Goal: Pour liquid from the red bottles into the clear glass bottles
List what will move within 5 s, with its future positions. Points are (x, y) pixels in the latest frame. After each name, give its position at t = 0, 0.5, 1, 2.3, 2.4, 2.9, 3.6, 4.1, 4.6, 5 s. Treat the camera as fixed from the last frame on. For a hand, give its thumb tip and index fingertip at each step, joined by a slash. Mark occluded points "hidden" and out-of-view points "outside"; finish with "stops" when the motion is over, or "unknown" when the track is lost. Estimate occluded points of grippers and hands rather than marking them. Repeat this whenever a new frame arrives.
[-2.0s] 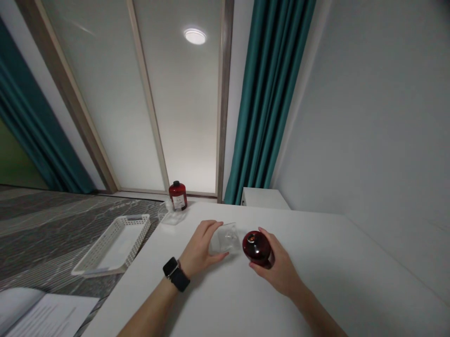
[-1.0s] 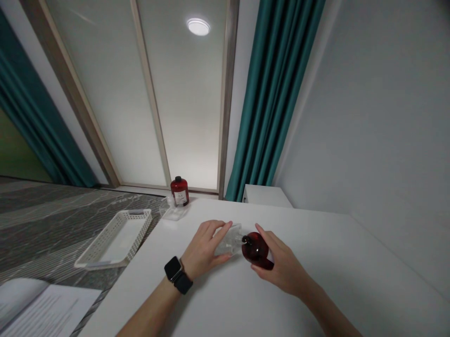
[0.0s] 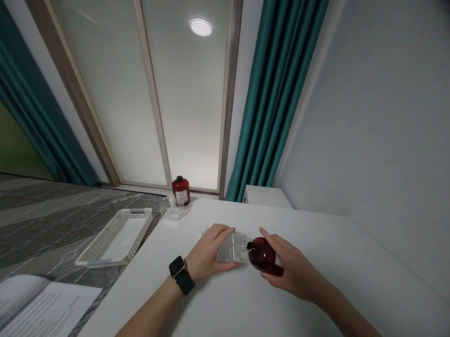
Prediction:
red bottle: (264, 256) (267, 256) (269, 258) (274, 258) stops
square clear glass bottle: (235, 248) (237, 252) (239, 257) (243, 265) stops
left hand: (235, 265)/(238, 231) (238, 270)/(240, 234) (241, 275)/(243, 240) (247, 283)/(246, 244) stops
right hand: (268, 271)/(259, 229) (274, 273)/(258, 230) (276, 278)/(262, 245) (283, 279)/(265, 249) stops

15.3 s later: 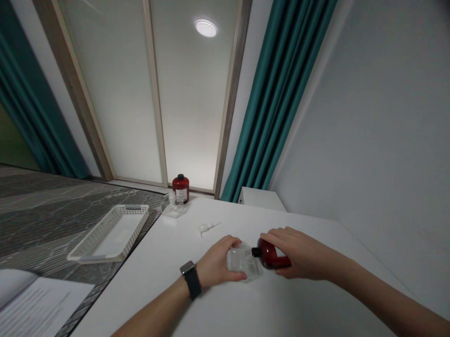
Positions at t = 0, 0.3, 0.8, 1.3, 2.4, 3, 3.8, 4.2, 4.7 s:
right hand: (282, 272)/(261, 245) (282, 272)/(260, 244) (281, 271)/(259, 243) (282, 271)/(260, 243) (280, 270)/(260, 244) (280, 267)/(259, 242) (280, 266)/(259, 239) stops

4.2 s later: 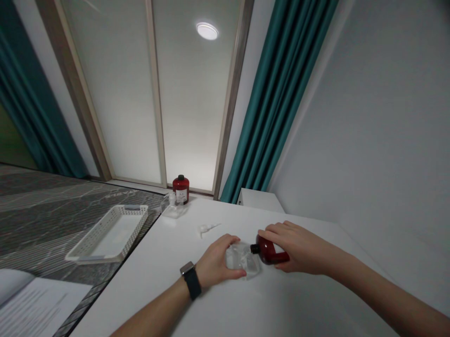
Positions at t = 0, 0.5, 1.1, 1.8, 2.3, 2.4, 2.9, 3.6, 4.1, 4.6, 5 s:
square clear glass bottle: (243, 259) (243, 259) (242, 258) (243, 258) (243, 259) (243, 259) (243, 259) (244, 259) (241, 254) (236, 248) (237, 247)
left hand: (242, 274)/(242, 244) (243, 274)/(241, 243) (243, 273)/(241, 243) (243, 275)/(241, 244) (243, 275)/(241, 244) (243, 276)/(241, 244) (243, 276)/(242, 244) (244, 274)/(242, 244) (241, 266)/(239, 237) (235, 259)/(234, 232) (235, 259)/(233, 231)
right hand: (278, 264)/(258, 239) (278, 263)/(258, 238) (279, 264)/(258, 238) (279, 264)/(259, 240) (280, 265)/(259, 241) (279, 265)/(260, 242) (279, 265)/(260, 242) (278, 266)/(258, 239) (274, 258)/(263, 223) (271, 241)/(271, 225) (275, 246)/(267, 235)

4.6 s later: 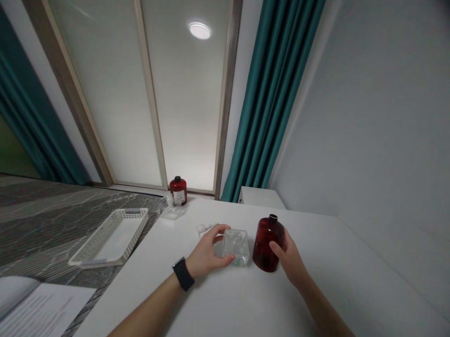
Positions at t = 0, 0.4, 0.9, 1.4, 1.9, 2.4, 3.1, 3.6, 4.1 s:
red bottle: (268, 244) (267, 252) (265, 253) (266, 243) (260, 228) (244, 216) stops
square clear glass bottle: (234, 246) (236, 246) (237, 249) (238, 252) (239, 253) (236, 254) stops
left hand: (233, 258)/(231, 231) (233, 257)/(230, 230) (236, 262)/(233, 234) (237, 265)/(234, 238) (237, 268)/(236, 243) (231, 270)/(234, 243) (230, 273)/(232, 233) (207, 219)/(208, 219) (200, 227)/(200, 224)
right hand: (269, 238)/(270, 222) (273, 243)/(266, 232) (266, 251)/(269, 229) (265, 247)/(276, 225) (258, 230)/(267, 210) (241, 218)/(249, 200) (259, 217)/(263, 205) (270, 230)/(266, 227) (262, 234)/(257, 232)

